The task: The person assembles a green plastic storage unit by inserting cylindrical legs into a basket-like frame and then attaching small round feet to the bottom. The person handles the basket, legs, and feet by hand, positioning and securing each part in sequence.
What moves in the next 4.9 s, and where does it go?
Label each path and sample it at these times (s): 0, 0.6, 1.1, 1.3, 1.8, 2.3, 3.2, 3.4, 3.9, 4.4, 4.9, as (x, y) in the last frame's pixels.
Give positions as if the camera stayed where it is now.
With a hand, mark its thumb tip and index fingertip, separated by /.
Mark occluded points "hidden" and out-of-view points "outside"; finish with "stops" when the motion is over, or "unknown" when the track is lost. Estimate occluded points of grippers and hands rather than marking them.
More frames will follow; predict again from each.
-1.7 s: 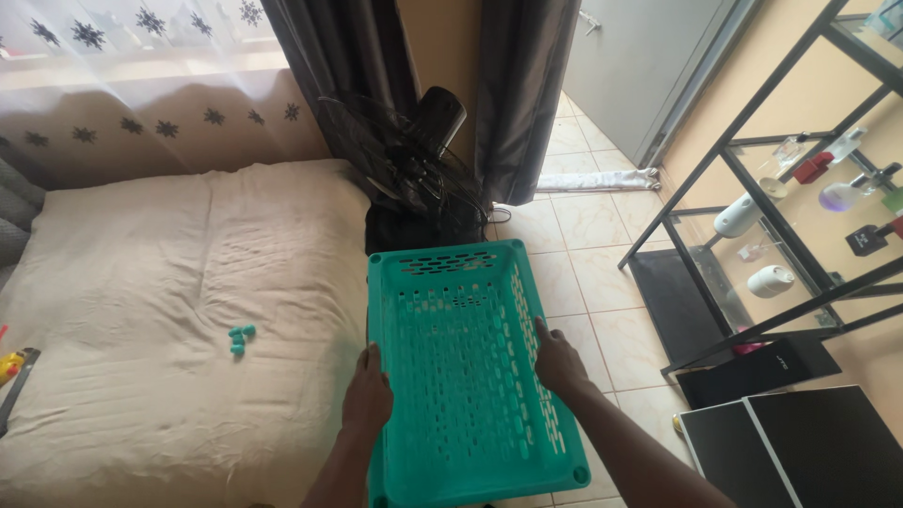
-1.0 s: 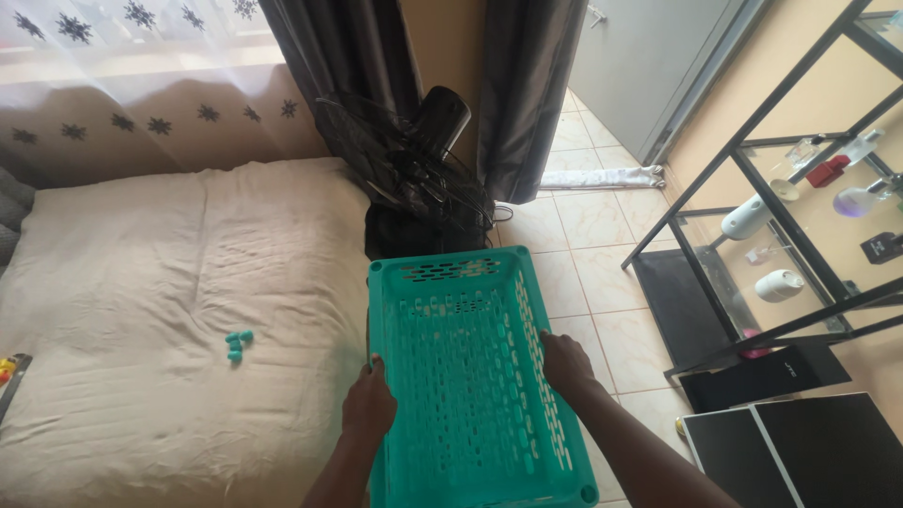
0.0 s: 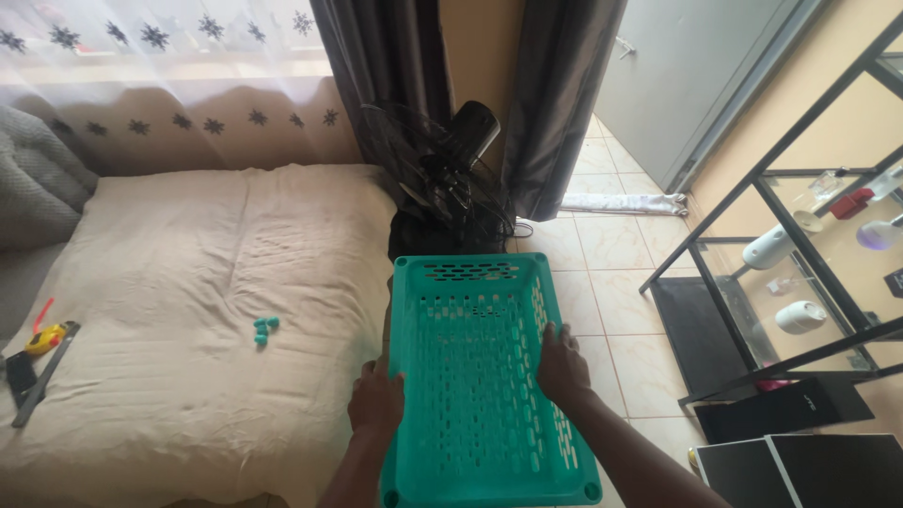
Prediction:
green plastic basket storage unit: (480, 378) (499, 371) stops
small round green feet: (261, 332) (261, 332) (261, 332) (261, 332) (261, 332) (261, 332) (274, 342) (274, 343) (268, 359) (257, 360) (248, 348)
left hand: (402, 377)/(386, 358) (342, 389)/(336, 383) (257, 365)/(256, 364) (221, 356)/(221, 355) (199, 348)/(201, 347) (247, 357)/(242, 352) (285, 354)/(271, 349) (281, 354)/(272, 345) (274, 372)/(268, 361) (261, 361)/(263, 359) (252, 352)/(254, 344)
right hand: (550, 358)/(554, 323) (450, 336)/(453, 318) (327, 319)/(328, 303) (285, 311)/(289, 297) (245, 314)/(249, 302) (261, 318)/(261, 310) (276, 347)/(258, 337) (283, 344)/(267, 339) (293, 347)/(287, 341) (300, 348)/(283, 327) (301, 356)/(297, 350)

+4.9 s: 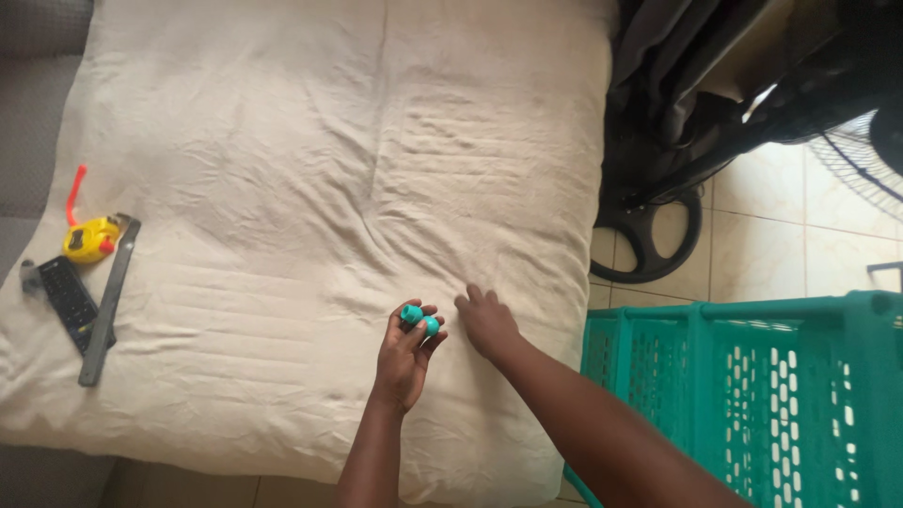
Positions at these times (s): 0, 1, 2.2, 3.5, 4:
small round green foot: (477, 310) (568, 364) outside outside outside
small round green feet: (419, 319) (495, 365) outside outside hidden
left hand: (422, 323)/(418, 302) (481, 329)/(495, 341) outside outside outside
right hand: (469, 319)/(462, 306) (540, 354)/(556, 341) outside outside outside

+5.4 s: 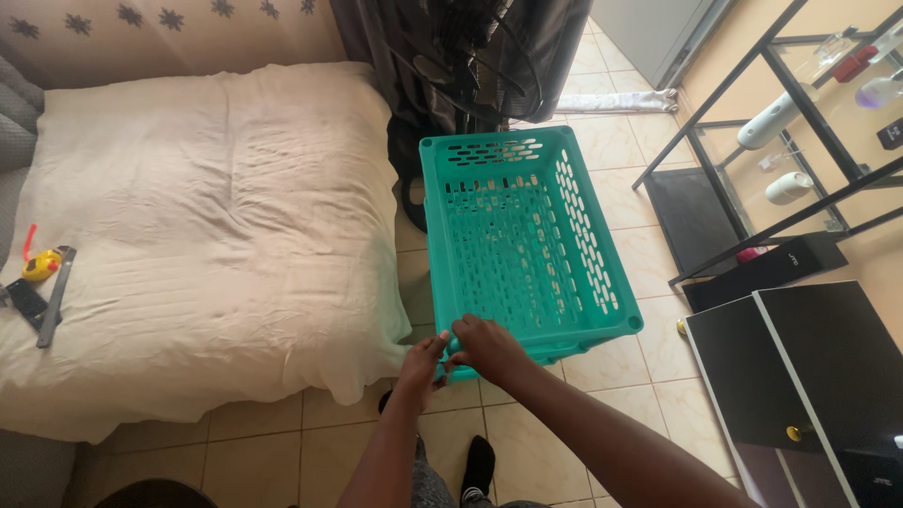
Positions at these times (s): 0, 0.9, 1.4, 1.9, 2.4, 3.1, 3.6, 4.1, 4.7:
small round green feet: hidden hidden hidden hidden hidden (422, 299) (477, 323) stops
small round green foot: hidden (521, 329) (533, 337) (519, 341) (509, 348) (537, 338) (559, 330) (598, 322) (612, 338)
left hand: (445, 333)/(447, 343) (451, 323)/(439, 331) (448, 326)/(444, 341) (437, 328)/(432, 345) (427, 331)/(420, 348) (428, 297)/(424, 289) (493, 320)/(480, 314) (494, 326)/(484, 324) (496, 327)/(485, 328)
right hand: (452, 365)/(464, 339) (516, 327)/(509, 318) (528, 350)/(527, 336) (514, 356)/(514, 342) (503, 363)/(504, 349) (534, 339)/(538, 324) (550, 338)/(558, 319) (590, 332)/(594, 311) (605, 344)/(611, 330)

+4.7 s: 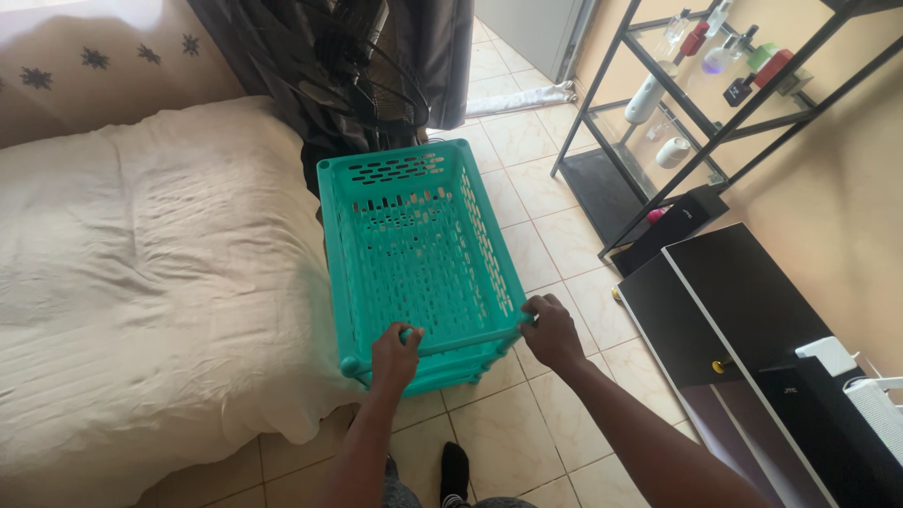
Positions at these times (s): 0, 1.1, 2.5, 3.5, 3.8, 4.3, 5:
small round green feet: (405, 336) (407, 335) (407, 334) (410, 338) (411, 342) (409, 343) (402, 302)
small round green foot: (526, 317) (526, 320) hidden hidden hidden hidden (523, 339)
left hand: (422, 329)/(414, 333) (423, 329)/(414, 334) (420, 330)/(413, 335) (424, 334)/(413, 333) (427, 338)/(418, 340) (424, 340)/(416, 342) (401, 275)/(409, 291)
right hand: (521, 325)/(524, 311) (526, 327)/(523, 315) (519, 327)/(529, 318) (520, 332)/(528, 320) (526, 322)/(528, 314) (524, 322)/(522, 316) (459, 274)/(466, 267)

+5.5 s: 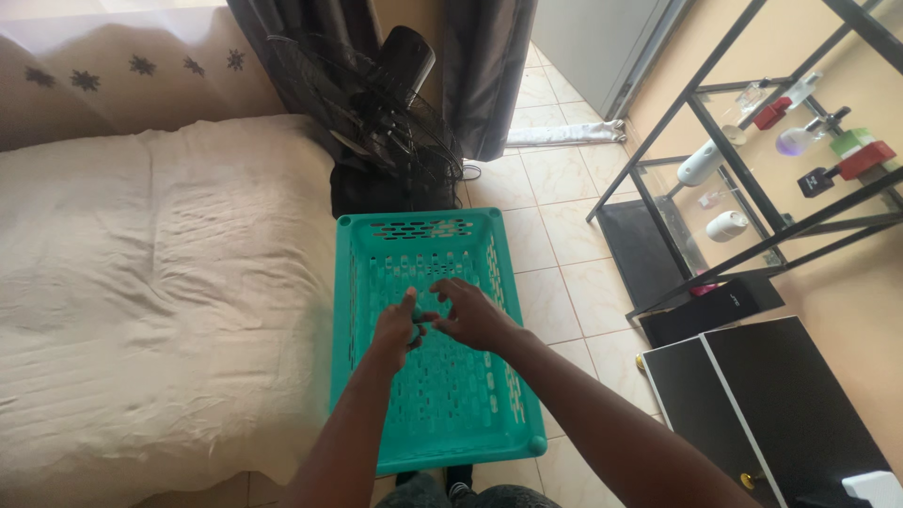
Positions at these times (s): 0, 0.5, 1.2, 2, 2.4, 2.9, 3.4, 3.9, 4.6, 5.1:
small round green feet: (416, 326) (419, 321) (424, 319) (360, 292) (354, 274) (345, 236) (340, 224) stops
small round green foot: hidden (431, 296) (434, 294) (465, 278) (469, 264) (461, 258) (464, 254) (461, 252) (455, 250) (417, 233)
left hand: (410, 291)/(425, 313) (414, 281)/(430, 301) (418, 286)/(432, 301) (370, 294)/(367, 287) (364, 279)/(364, 276) (354, 234)/(337, 229) (343, 227)/(339, 213) (344, 224)/(339, 214) stops
right hand: (432, 324)/(432, 292) (423, 311)/(426, 294) (431, 294)/(426, 289) (458, 284)/(457, 271) (462, 267)/(462, 256) (455, 263)/(455, 252) (457, 258)/(456, 247) (454, 254)/(453, 244) (446, 252)/(447, 244) (411, 234)/(413, 222)

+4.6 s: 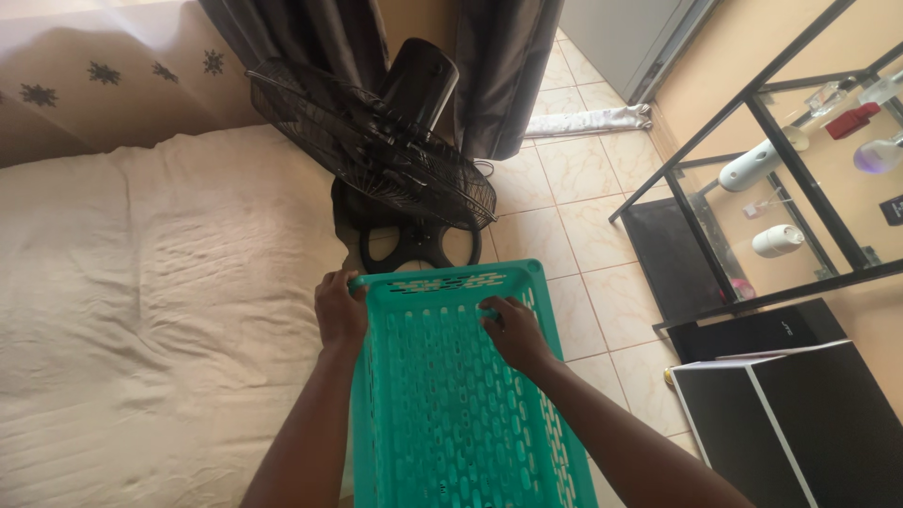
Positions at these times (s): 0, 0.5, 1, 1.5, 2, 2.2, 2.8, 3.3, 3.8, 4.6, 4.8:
small round green foot: (492, 315) (446, 294) hidden hidden hidden hidden hidden hidden hidden hidden hidden
right hand: (482, 319)/(482, 306) (440, 296)/(440, 279) (443, 289)/(435, 264) (451, 300)/(434, 264) (449, 295)/(436, 263) (450, 298)/(435, 265) (451, 299)/(436, 265) (452, 300)/(435, 265) (455, 302)/(436, 264) (460, 303)/(435, 265) (462, 298)/(448, 255)

